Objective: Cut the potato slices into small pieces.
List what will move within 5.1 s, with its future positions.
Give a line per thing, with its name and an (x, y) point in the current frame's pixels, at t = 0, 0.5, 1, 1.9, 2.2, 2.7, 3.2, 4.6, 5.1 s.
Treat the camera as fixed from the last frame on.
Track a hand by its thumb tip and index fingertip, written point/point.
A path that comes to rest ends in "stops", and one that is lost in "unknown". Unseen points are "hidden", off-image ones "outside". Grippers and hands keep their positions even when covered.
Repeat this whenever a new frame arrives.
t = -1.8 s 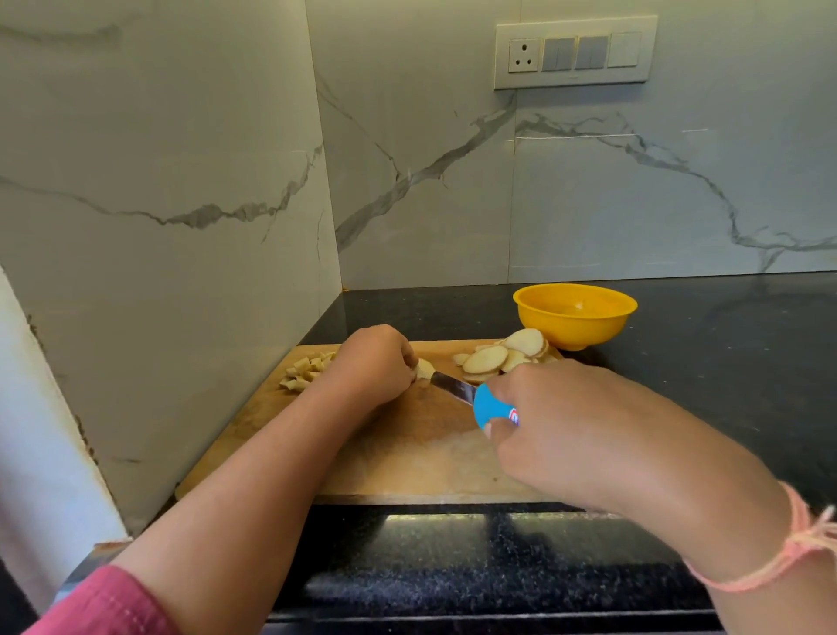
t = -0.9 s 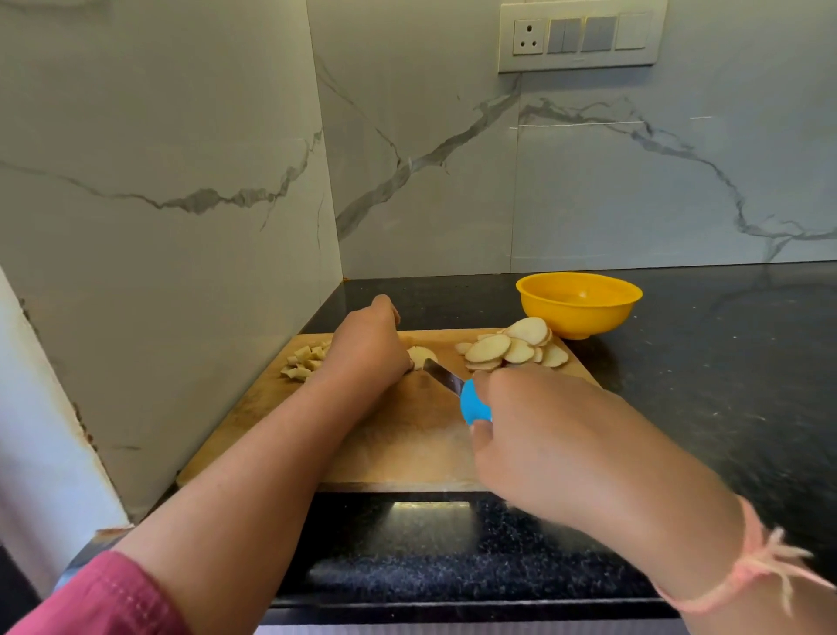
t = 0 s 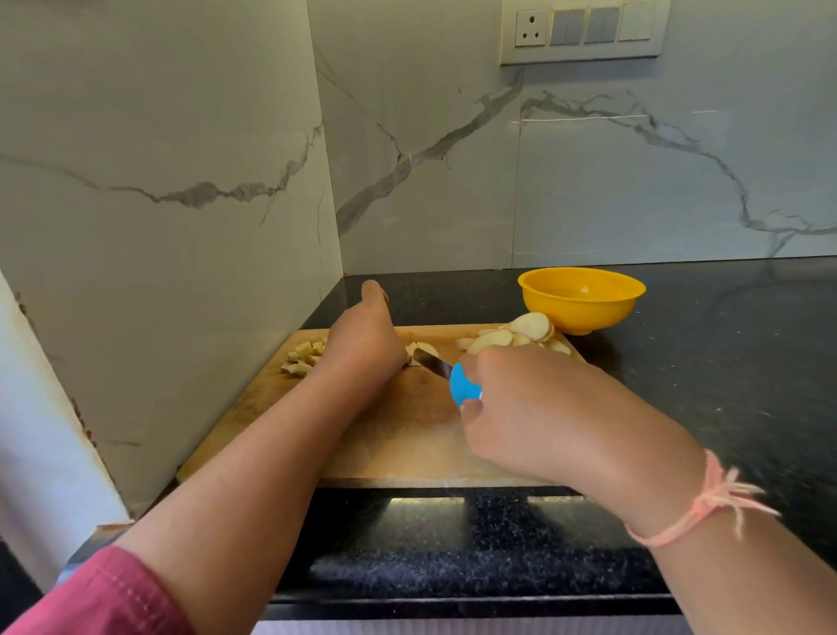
knife with blue handle: (462, 382) (510, 377) (492, 380) (477, 371) (473, 364) (452, 369) (463, 377) (425, 360) (467, 398)
left hand: (400, 350)/(380, 293) (397, 351)/(446, 337) (422, 349)/(423, 345) (420, 347)/(425, 343) (423, 349)/(425, 327) (426, 348)/(421, 324) (409, 347)/(417, 332) (405, 345)/(378, 282) (400, 347)/(379, 282)
right hand: (452, 393)/(450, 378) (498, 370)/(494, 341) (477, 377)/(481, 366) (468, 370)/(473, 359) (463, 367)/(468, 354) (440, 381)/(444, 374) (451, 393)/(458, 376) (419, 385)/(421, 383) (463, 414)/(464, 403)

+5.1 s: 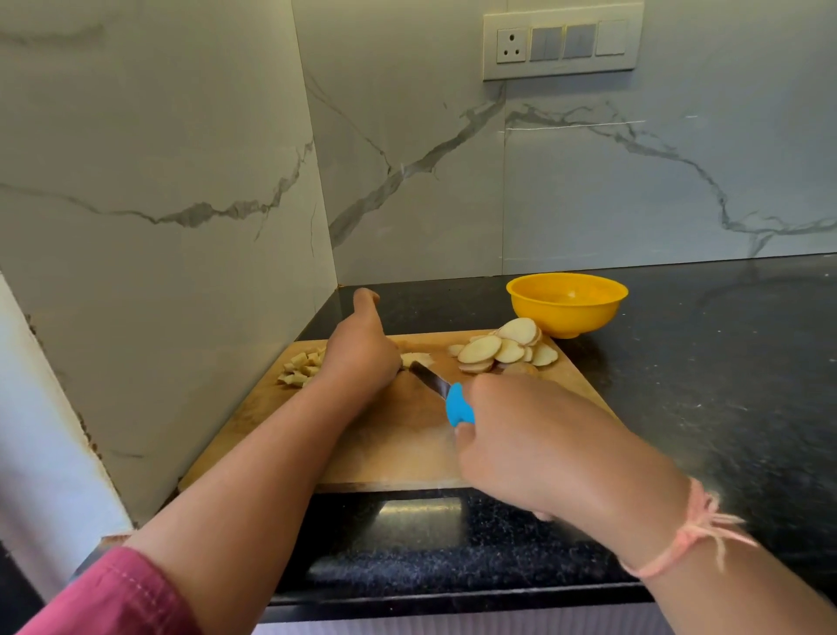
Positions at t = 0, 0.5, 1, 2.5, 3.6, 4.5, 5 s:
knife with blue handle: (456, 402) (440, 388) (409, 367) (497, 363) (513, 354) (500, 366) (475, 372)
round potato slice: hidden hidden hidden (489, 388) (489, 388) (435, 366) (424, 363)
left hand: (393, 355)/(371, 292) (391, 353)/(359, 279) (394, 353)/(364, 274) (436, 356)/(439, 350) (465, 359)/(464, 354) (444, 372)/(434, 341) (428, 366)/(422, 333)
right hand: (453, 417)/(454, 406) (429, 393)/(435, 383) (412, 390)/(414, 391) (495, 358)/(497, 362) (515, 354)/(507, 360) (494, 368)/(489, 361) (464, 370)/(466, 344)

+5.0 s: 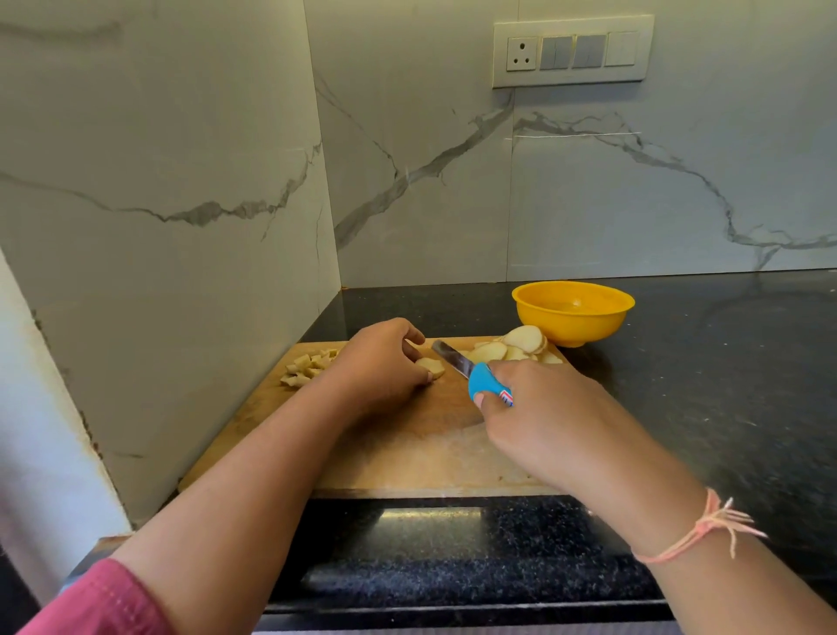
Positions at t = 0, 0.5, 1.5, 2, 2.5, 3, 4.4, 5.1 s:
knife with blue handle: (481, 380) (470, 383) (478, 394) (466, 380) (466, 396) (518, 404) (471, 388) (453, 386)
left hand: (433, 372)/(426, 338) (433, 370)/(423, 343) (427, 372)/(410, 334) (416, 371)/(402, 333) (414, 367)/(399, 325) (402, 370)/(455, 361) (431, 365)/(426, 365) (428, 365)/(425, 361)
right hand: (471, 377)/(472, 351) (463, 391)/(464, 373) (471, 407)/(471, 388) (452, 387)/(455, 369) (457, 406)/(457, 387) (508, 398)/(504, 377) (460, 401)/(467, 394) (444, 398)/(452, 394)

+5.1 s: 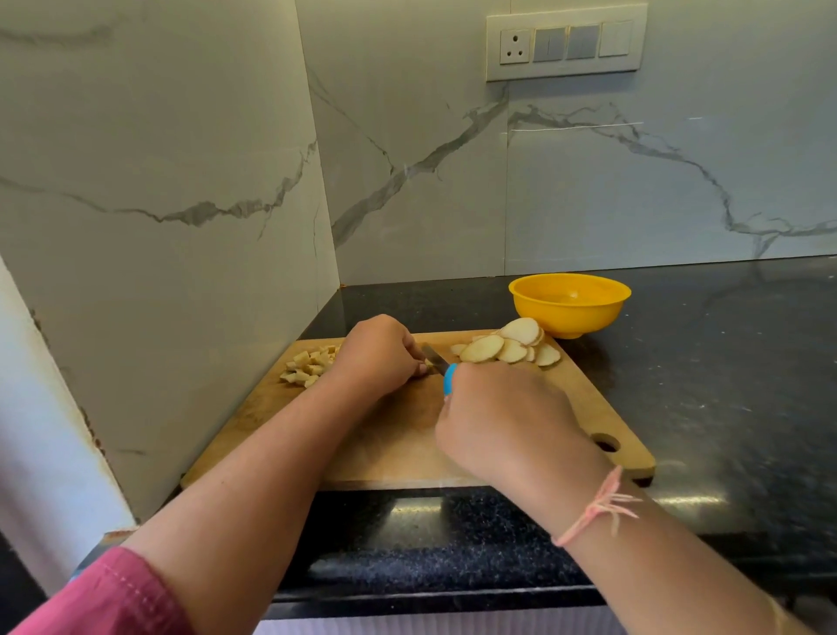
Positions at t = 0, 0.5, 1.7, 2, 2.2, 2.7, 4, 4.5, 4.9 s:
knife with blue handle: (450, 378) (490, 405) (471, 385) (445, 387) (433, 387) (492, 401) (514, 367) (516, 364) (531, 352)
left hand: (426, 359)/(423, 355) (421, 357)/(421, 354) (412, 359)/(402, 325) (409, 357)/(397, 322) (410, 359)/(398, 323) (397, 355)/(400, 319) (414, 339)/(425, 331) (405, 351)/(403, 352) (413, 321)/(412, 320)
right hand: (441, 390)/(449, 386) (471, 418)/(475, 402) (455, 400)/(467, 404) (430, 404)/(442, 396) (427, 401)/(430, 398) (490, 411)/(491, 400) (507, 372)/(501, 374) (511, 370)/(504, 372) (535, 356)/(529, 370)

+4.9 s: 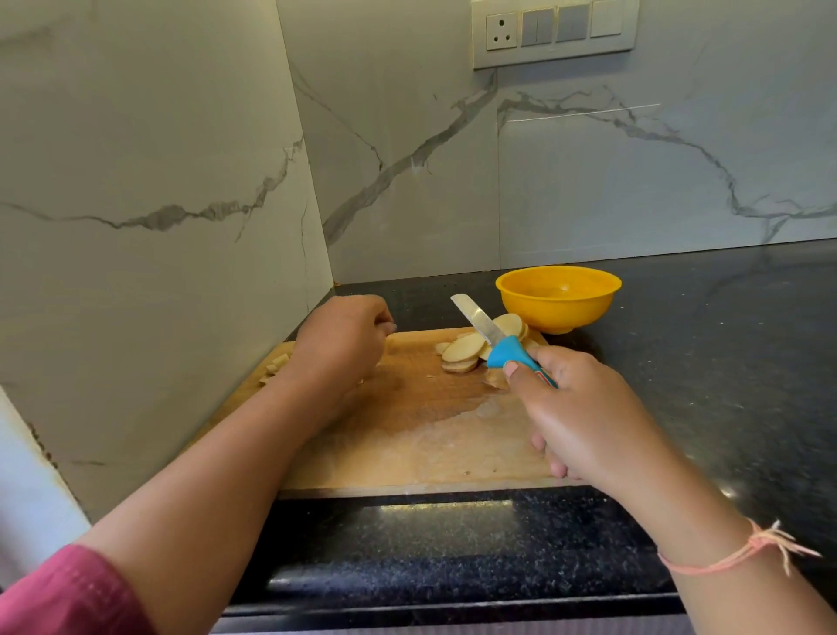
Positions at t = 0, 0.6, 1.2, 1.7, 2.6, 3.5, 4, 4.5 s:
knife with blue handle: (506, 351) (506, 350) (499, 355) (454, 372) (438, 366) (435, 373) (476, 373) (464, 367)
small potato slice: (442, 348) (446, 342) (436, 344) (410, 354) (410, 353) (395, 359) (406, 355) (401, 356)
left hand: (393, 321)/(394, 319) (442, 348)/(451, 336) (437, 346)/(448, 334) (402, 346)/(408, 323) (400, 349)/(401, 324) (398, 349)/(392, 318) (398, 352)/(427, 329) (400, 342)/(406, 339)
right hand: (509, 355)/(505, 369) (512, 351)/(501, 352) (497, 358)/(491, 365) (438, 373)/(444, 343) (425, 372)/(429, 345) (422, 381)/(426, 357) (463, 368)/(465, 346) (449, 362)/(456, 351)

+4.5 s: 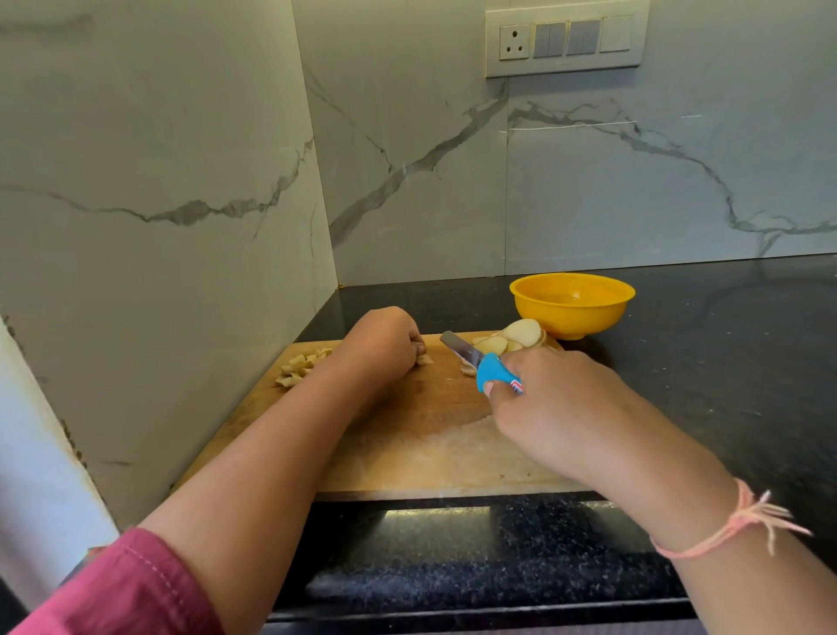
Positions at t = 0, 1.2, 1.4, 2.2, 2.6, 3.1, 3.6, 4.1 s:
knife with blue handle: (490, 371) (466, 392) (479, 400) (475, 386) (493, 375) (545, 362) (501, 356) (490, 365)
large oval potato slice: (490, 346) (490, 346) (490, 346) (490, 346) (490, 346) (487, 349) (415, 361) (419, 355)
left hand: (417, 345)/(421, 342) (416, 349)/(416, 344) (407, 349)/(417, 336) (371, 309)/(388, 289) (400, 305)/(403, 287) (496, 360)/(486, 324) (429, 324)/(388, 344) (437, 363)/(426, 343)
right hand: (478, 366)/(481, 355) (457, 411)/(470, 412) (465, 411)/(478, 409) (462, 395)/(469, 382) (491, 372)/(489, 357) (539, 363)/(543, 362) (493, 355)/(500, 351) (481, 359)/(486, 342)

